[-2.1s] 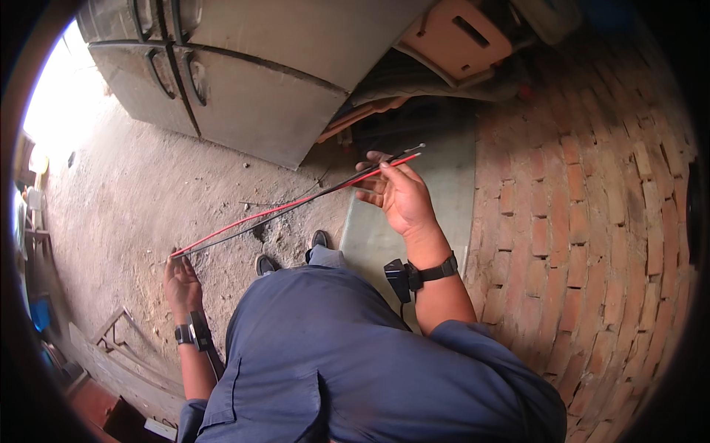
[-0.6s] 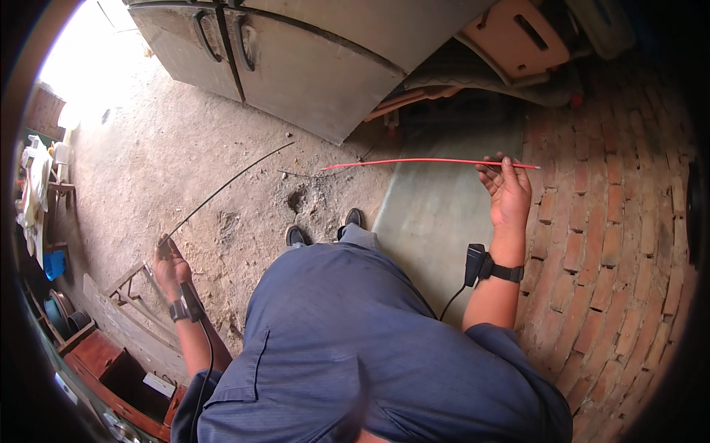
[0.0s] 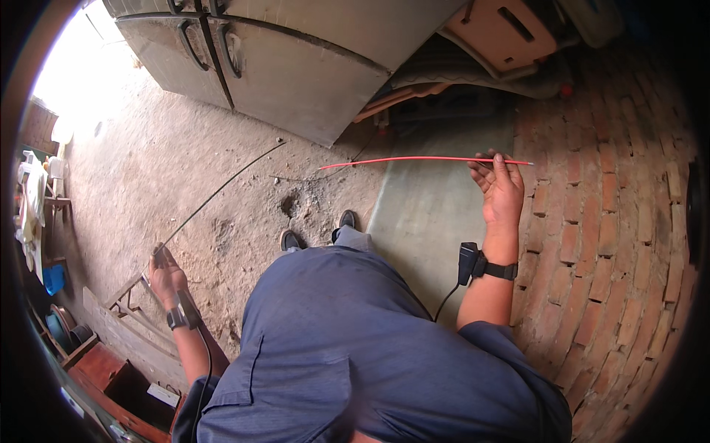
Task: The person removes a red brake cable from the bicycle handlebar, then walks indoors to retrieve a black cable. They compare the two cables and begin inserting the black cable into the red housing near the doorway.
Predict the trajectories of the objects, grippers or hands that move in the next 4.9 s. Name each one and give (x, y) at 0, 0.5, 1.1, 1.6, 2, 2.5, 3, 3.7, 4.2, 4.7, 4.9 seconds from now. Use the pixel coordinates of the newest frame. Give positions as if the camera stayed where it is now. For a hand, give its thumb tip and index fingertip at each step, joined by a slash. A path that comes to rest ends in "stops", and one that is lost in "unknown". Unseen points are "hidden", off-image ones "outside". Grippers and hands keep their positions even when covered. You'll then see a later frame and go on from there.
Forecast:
red insulated cable: (427, 157) (425, 161) (442, 162) (446, 164) (452, 170) (459, 166) (367, 162) (329, 156) (299, 145) (189, 153) (150, 164)
black cable with stripped end: (212, 195) (213, 193) (213, 192) (214, 193) (214, 193) (216, 191) (187, 218) (202, 203) (171, 212) (135, 255) (124, 278)
left hand: (150, 258)/(154, 248) (157, 258)/(153, 245) (153, 255)/(153, 244) (149, 252)/(154, 242) (153, 254)/(153, 243) (161, 258)/(150, 241) (160, 227)/(160, 218) (180, 199)/(184, 183) (151, 212)/(153, 196) (120, 263)/(117, 255) (112, 292)/(108, 285)
right hand: (499, 155)/(491, 152) (497, 156)/(488, 152) (468, 149)/(464, 146) (467, 147)/(467, 144) (468, 143)/(470, 140) (488, 135)/(484, 134) (541, 135)/(531, 129) (525, 129)/(514, 123) (502, 106)/(493, 106) (380, 29)/(366, 38) (268, 36)/(258, 45)

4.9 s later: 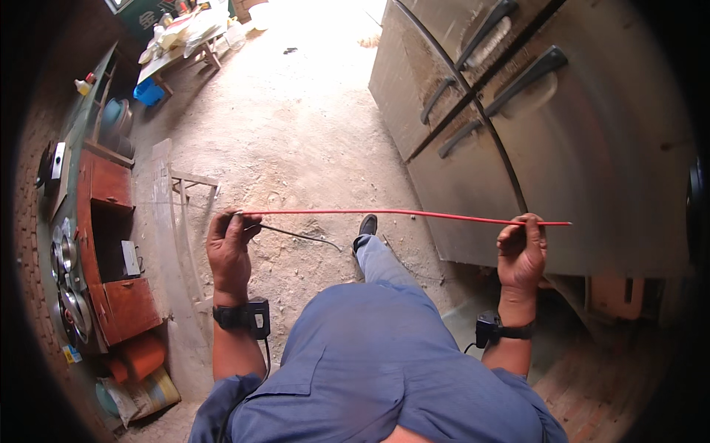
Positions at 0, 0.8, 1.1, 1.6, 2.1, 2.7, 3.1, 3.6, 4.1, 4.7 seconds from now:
red insulated cable: (405, 212) (307, 87) (278, 32) (251, 0) outside outside outside outside stops
black cable with stripped end: (260, 225) (223, 95) (215, 51) (200, 23) outside outside outside outside outside outside
left hand: (235, 219)/(237, 210) (179, 87)/(187, 81) (180, 45)/(185, 42) (187, 12)/(190, 13) outside outside outside outside outside outside
right hand: (534, 220)/(525, 219) (400, 99)/(394, 96) (347, 31)/(342, 30) outside outside outside outside outside outside outside

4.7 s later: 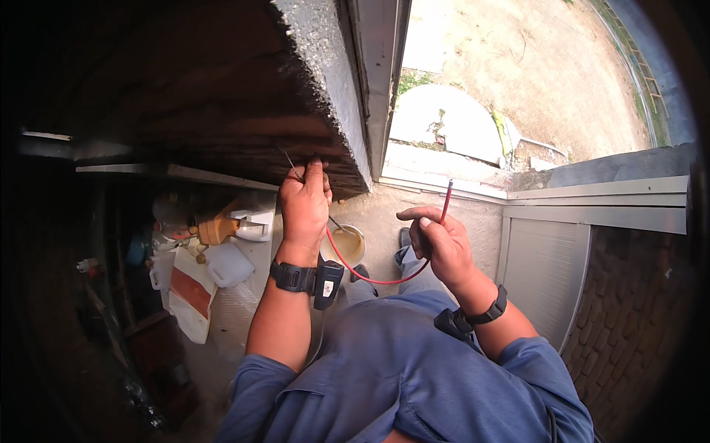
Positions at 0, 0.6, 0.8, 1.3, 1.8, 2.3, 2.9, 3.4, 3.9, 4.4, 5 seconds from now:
red insulated cable: (383, 282) (386, 275) (397, 268) (394, 277) (349, 272) (356, 274) (318, 189) (317, 185) (315, 181) (322, 222) (333, 275)
black cable with stripped end: (330, 217) (329, 212) (330, 209) (331, 205) (331, 210) (290, 184) (288, 180) (288, 179) (285, 179) (286, 180) (290, 174)
right hand: (423, 220)/(401, 216) (435, 208)/(411, 204) (453, 201)/(429, 195) (477, 220)/(457, 210) (418, 287)/(432, 286) (323, 196)/(308, 196) (317, 199)/(306, 195) (314, 198)/(305, 194) (317, 192)/(304, 187) (313, 191)/(300, 189) (318, 181)/(305, 179)

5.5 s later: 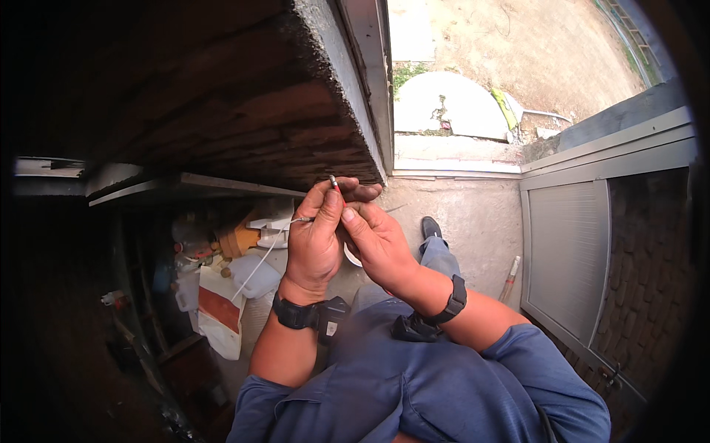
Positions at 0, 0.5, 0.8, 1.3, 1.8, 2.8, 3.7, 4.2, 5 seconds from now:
red insulated cable: (337, 192) (348, 213) (385, 292) (379, 261) (369, 260) (367, 265) (358, 261) (357, 250) (335, 185)
black cable with stripped end: (308, 219) (314, 248) (312, 194) (313, 164) (311, 168) (311, 165) (312, 167) (314, 169) (309, 217)
left hand: (331, 191)/(354, 184) (340, 214)/(367, 208) (335, 174)/(353, 177) (332, 148)/(347, 155) (331, 149)/(345, 159) (332, 149)/(346, 162) (334, 149)/(350, 159) (335, 149)/(349, 161) (331, 183)/(353, 182)
right hand: (347, 213)/(333, 219) (357, 234)/(344, 240) (348, 192)/(341, 207) (340, 165)/(329, 175) (338, 170)/(323, 177) (339, 173)/(322, 178) (339, 170)/(322, 180) (340, 172)/(324, 180) (345, 209)/(333, 211)

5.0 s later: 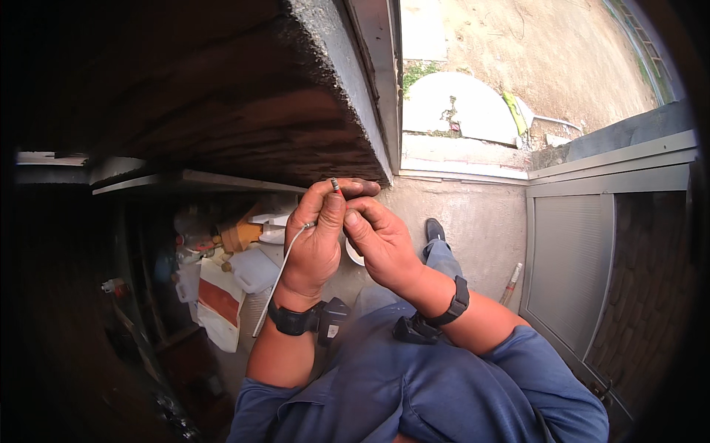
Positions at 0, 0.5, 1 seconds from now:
red insulated cable: (338, 193) (359, 226) (369, 232)
black cable with stripped end: (309, 225) (312, 254) (320, 265)
left hand: (333, 192)/(356, 191) (340, 228)/(362, 217) (352, 236)/(370, 217)
right hand: (347, 217)/(335, 218) (361, 240)/(355, 234) (370, 243)/(363, 233)

